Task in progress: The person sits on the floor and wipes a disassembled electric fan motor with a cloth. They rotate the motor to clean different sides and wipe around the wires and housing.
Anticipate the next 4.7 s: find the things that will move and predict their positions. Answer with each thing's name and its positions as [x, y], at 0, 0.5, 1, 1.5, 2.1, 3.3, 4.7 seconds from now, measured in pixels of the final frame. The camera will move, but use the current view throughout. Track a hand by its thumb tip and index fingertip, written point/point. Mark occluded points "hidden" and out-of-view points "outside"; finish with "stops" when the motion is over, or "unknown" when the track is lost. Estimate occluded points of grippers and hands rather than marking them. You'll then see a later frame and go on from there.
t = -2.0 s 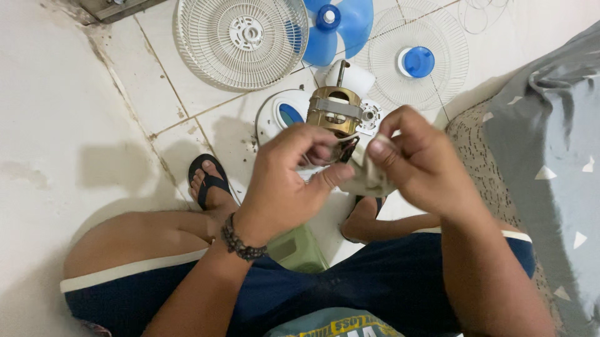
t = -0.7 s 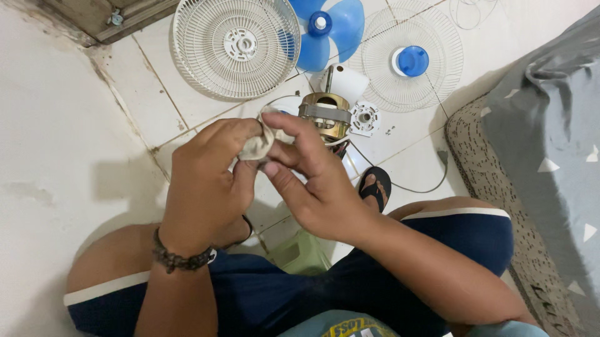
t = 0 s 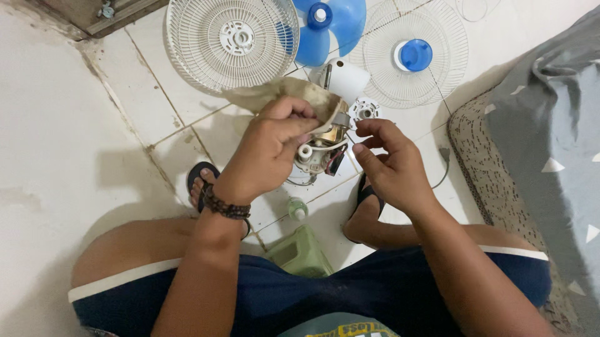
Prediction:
beige cleaning cloth: [295, 99] [323, 110] [317, 110] [311, 112] [299, 100] [258, 121] [255, 145]
brass-colored fan motor on white stand: [328, 129] [329, 131] [326, 129] [322, 124] [314, 121] [277, 141] [283, 124]
left hand: [305, 134]/[319, 121] [302, 140]/[330, 123] [301, 129]/[315, 116] [287, 128]/[305, 114] [292, 128]/[302, 118] [269, 126]/[269, 129] [296, 140]/[296, 130]
right hand: [356, 149]/[358, 128] [323, 170]/[353, 113] [307, 179]/[352, 110] [308, 178]/[352, 111] [311, 177]/[353, 111] [324, 175]/[352, 110] [326, 151]/[342, 81]

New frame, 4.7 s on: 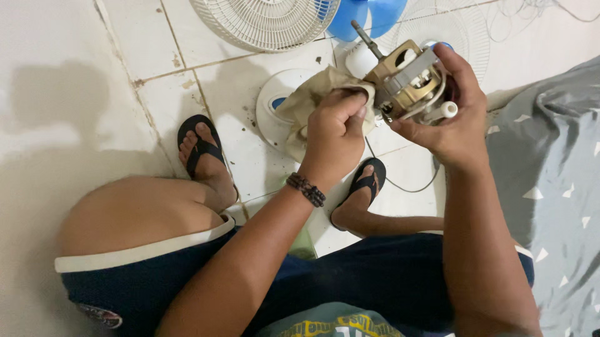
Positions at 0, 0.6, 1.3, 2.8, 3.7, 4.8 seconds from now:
beige cleaning cloth: [314, 103] [387, 79] [369, 84] [330, 101] [360, 88] [357, 83]
brass-colored fan motor on white stand: [409, 80] [415, 71] [413, 73] [420, 77] [424, 73] [416, 78]
left hand: [364, 107]/[367, 96] [395, 117]/[412, 95] [381, 122]/[390, 112] [324, 80]/[337, 68] [375, 108]/[385, 80] [378, 102]/[380, 87]
right hand: [392, 126]/[434, 55] [397, 125]/[435, 45] [398, 125]/[434, 49] [411, 126]/[446, 47] [409, 121]/[446, 45] [404, 126]/[440, 48]

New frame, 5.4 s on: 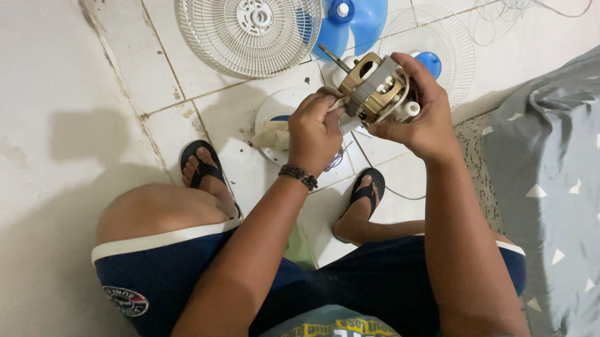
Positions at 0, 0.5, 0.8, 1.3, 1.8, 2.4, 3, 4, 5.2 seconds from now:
beige cleaning cloth: [281, 134] [272, 76] [281, 68] [281, 72] [269, 71] [311, 67] [360, 122] [346, 159] [369, 116]
brass-colored fan motor on white stand: [377, 88] [375, 104] [374, 102] [366, 110] [365, 106] [373, 94] [373, 94] [362, 107] [356, 106]
left hand: [335, 111]/[338, 103] [283, 73]/[270, 64] [290, 69]/[280, 58] [285, 75]/[281, 69] [281, 71]/[274, 66] [318, 75]/[308, 76] [367, 123]/[360, 117] [341, 125]/[371, 73] [347, 126]/[370, 75]
right hand: [371, 133]/[393, 59] [377, 146]/[390, 76] [378, 144]/[388, 75] [386, 147]/[372, 86] [389, 139]/[368, 87] [426, 125]/[438, 65] [342, 145]/[356, 121] [358, 154]/[355, 139] [360, 141]/[375, 117]

